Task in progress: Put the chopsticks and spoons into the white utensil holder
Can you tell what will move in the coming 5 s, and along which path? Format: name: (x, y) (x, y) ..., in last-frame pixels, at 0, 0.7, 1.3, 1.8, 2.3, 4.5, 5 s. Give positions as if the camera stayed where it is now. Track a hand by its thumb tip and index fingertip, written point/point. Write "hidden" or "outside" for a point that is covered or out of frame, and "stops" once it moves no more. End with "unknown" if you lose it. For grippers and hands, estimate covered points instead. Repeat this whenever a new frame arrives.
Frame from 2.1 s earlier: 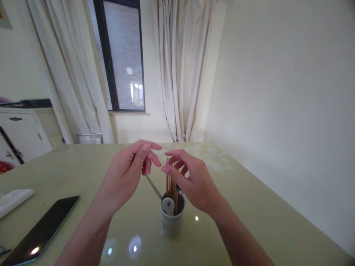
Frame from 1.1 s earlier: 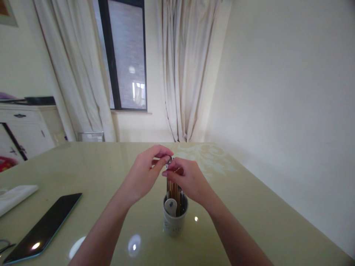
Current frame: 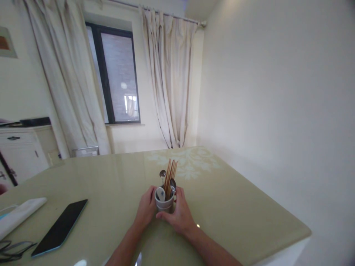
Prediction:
white utensil holder: (165, 204) (179, 192) (198, 177) stops
bundle of wooden chopsticks: (170, 178) (179, 169) (200, 160) stops
long thin metal spoon: (163, 177) (173, 172) (194, 160) stops
large metal spoon: (173, 185) (185, 176) (204, 165) stops
white ceramic spoon: (161, 194) (175, 186) (195, 171) stops
left hand: (157, 189)/(159, 196) (162, 195)/(160, 204) (163, 196)/(160, 204) (163, 197)/(163, 205) (167, 205)/(167, 213) (163, 203)/(163, 208) (163, 203)/(163, 209)
right hand: (158, 215)/(169, 188) (174, 197)/(180, 183) (193, 178)/(200, 173) (194, 178)/(209, 168) (182, 189)/(182, 180) unknown

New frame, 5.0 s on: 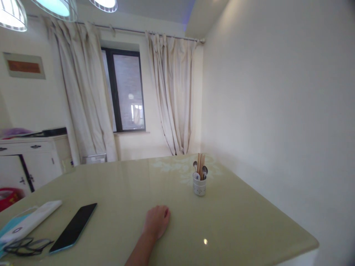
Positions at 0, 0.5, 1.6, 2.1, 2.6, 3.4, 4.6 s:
white utensil holder: (200, 186) (200, 186) (187, 197) (169, 215) (171, 220) stops
bundle of wooden chopsticks: (201, 166) (201, 166) (188, 175) (170, 191) (172, 191) (174, 193) (172, 194)
long thin metal spoon: (195, 166) (195, 166) (182, 175) (160, 191) (164, 188) stops
large metal spoon: (205, 171) (205, 171) (192, 180) (175, 195) (175, 192) stops
white ceramic spoon: (197, 177) (197, 177) (184, 189) (165, 210) (165, 206) stops
left hand: (166, 209)/(166, 216) (166, 210)/(166, 217) (167, 202)/(167, 210) (160, 200)/(165, 197) unknown

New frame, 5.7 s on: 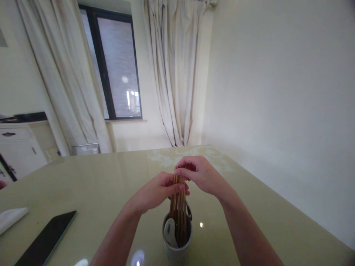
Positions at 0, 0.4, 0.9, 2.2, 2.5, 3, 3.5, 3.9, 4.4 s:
bundle of wooden chopsticks: (179, 206) (177, 200) (168, 186) hidden hidden (138, 211) (139, 209) (140, 210) (142, 209)
left hand: (188, 186)/(189, 193) (187, 180)/(191, 187) (172, 164)/(177, 167) (153, 155)/(154, 157) (168, 181)/(168, 178) (153, 204)/(148, 203) (148, 209)/(145, 209) (144, 210)/(143, 205) (145, 206)/(143, 200)
right hand: (176, 171)/(177, 175) (176, 166)/(175, 166) (176, 162)/(175, 151) (233, 184)/(198, 170) (232, 199)/(194, 176) (198, 186)/(186, 187) (195, 185)/(184, 190) stops

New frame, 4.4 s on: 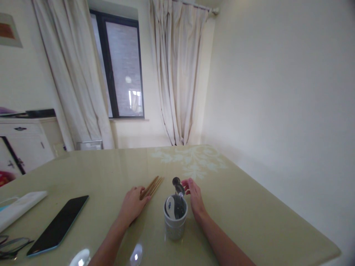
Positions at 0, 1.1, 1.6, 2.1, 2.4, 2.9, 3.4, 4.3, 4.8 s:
bundle of wooden chopsticks: (146, 194) (154, 180) stops
long thin metal spoon: (176, 185) (176, 185) (176, 185) (176, 185) (176, 185) (175, 185) (182, 169) (144, 178) (142, 192)
large metal spoon: (180, 192) (180, 192) (180, 192) (180, 192) (180, 192) (180, 192) (180, 192) (174, 185) (166, 158)
left hand: (147, 196)/(145, 191) (149, 198)/(156, 187) (147, 200)/(157, 186) (155, 203)/(158, 190) (155, 204)/(158, 194) (155, 203)/(158, 194) (152, 175)/(157, 170) (143, 180)/(142, 182) (158, 163)/(160, 169)
right hand: (191, 178)/(181, 184) (190, 178)/(181, 185) (190, 179)/(181, 185) (191, 179)/(182, 185) (192, 179)/(183, 183) (172, 175)/(173, 179) (189, 148)/(187, 150) (174, 184)/(174, 188) (176, 158)/(173, 160)

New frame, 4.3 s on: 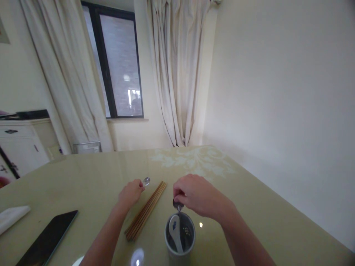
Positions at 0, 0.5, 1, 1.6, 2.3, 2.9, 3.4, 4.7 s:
white utensil holder: (180, 241) (180, 241) (180, 241) (180, 241) (180, 241) (180, 241) (180, 241) (176, 227)
long thin metal spoon: (143, 185) (140, 205) (140, 205) (140, 205) (140, 205) (140, 205) (140, 205) hidden
large metal spoon: (179, 207) (168, 181) (143, 183) (143, 191) (138, 199) stops
white ceramic spoon: (175, 231) (175, 231) (175, 231) (176, 232) (177, 218) (146, 173) (144, 188) (135, 207)
left hand: (142, 188)/(141, 189) (158, 171)/(160, 177) (144, 179)/(145, 186) (142, 186)/(142, 189) (147, 172)/(148, 175) (147, 172)/(147, 178) (141, 186)/(141, 189) (163, 205)/(165, 191)
right hand: (178, 198)/(177, 203) (179, 168)/(176, 170) (172, 217)/(172, 203) (177, 221)/(172, 217) (186, 200)/(180, 203) (180, 179)/(181, 170) (181, 194)/(182, 202) (183, 258)/(171, 213)

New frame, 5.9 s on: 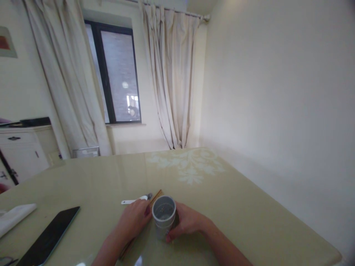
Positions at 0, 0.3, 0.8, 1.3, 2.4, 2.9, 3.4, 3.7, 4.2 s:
white utensil holder: (164, 216) (162, 207) (159, 198) (158, 195) (160, 214) (165, 223) stops
bundle of wooden chopsticks: (154, 199) (146, 210) (144, 202) (145, 197) (149, 191) stops
large metal spoon: (149, 197) (147, 195) (144, 192) stops
white ceramic spoon: (134, 200) (128, 201) (130, 199) (135, 191) (130, 195) stops
single wooden chopstick: hidden hidden hidden hidden hidden (157, 194) (187, 175) (170, 190) (167, 199)
left hand: (149, 210)/(148, 213) (148, 211)/(147, 209) (145, 204)/(144, 206) (145, 197)/(146, 201) (145, 203)/(143, 207) (154, 202)/(154, 203) (151, 192)/(152, 197) (145, 202)/(147, 198) (146, 205)/(146, 206)
right hand: (167, 250)/(156, 208) (159, 232)/(161, 198) (159, 214)/(163, 196) (157, 213)/(163, 194) (165, 234)/(157, 204) (175, 201)/(174, 201) (193, 167)/(187, 173) (168, 173)/(171, 180) (168, 183)/(160, 195)

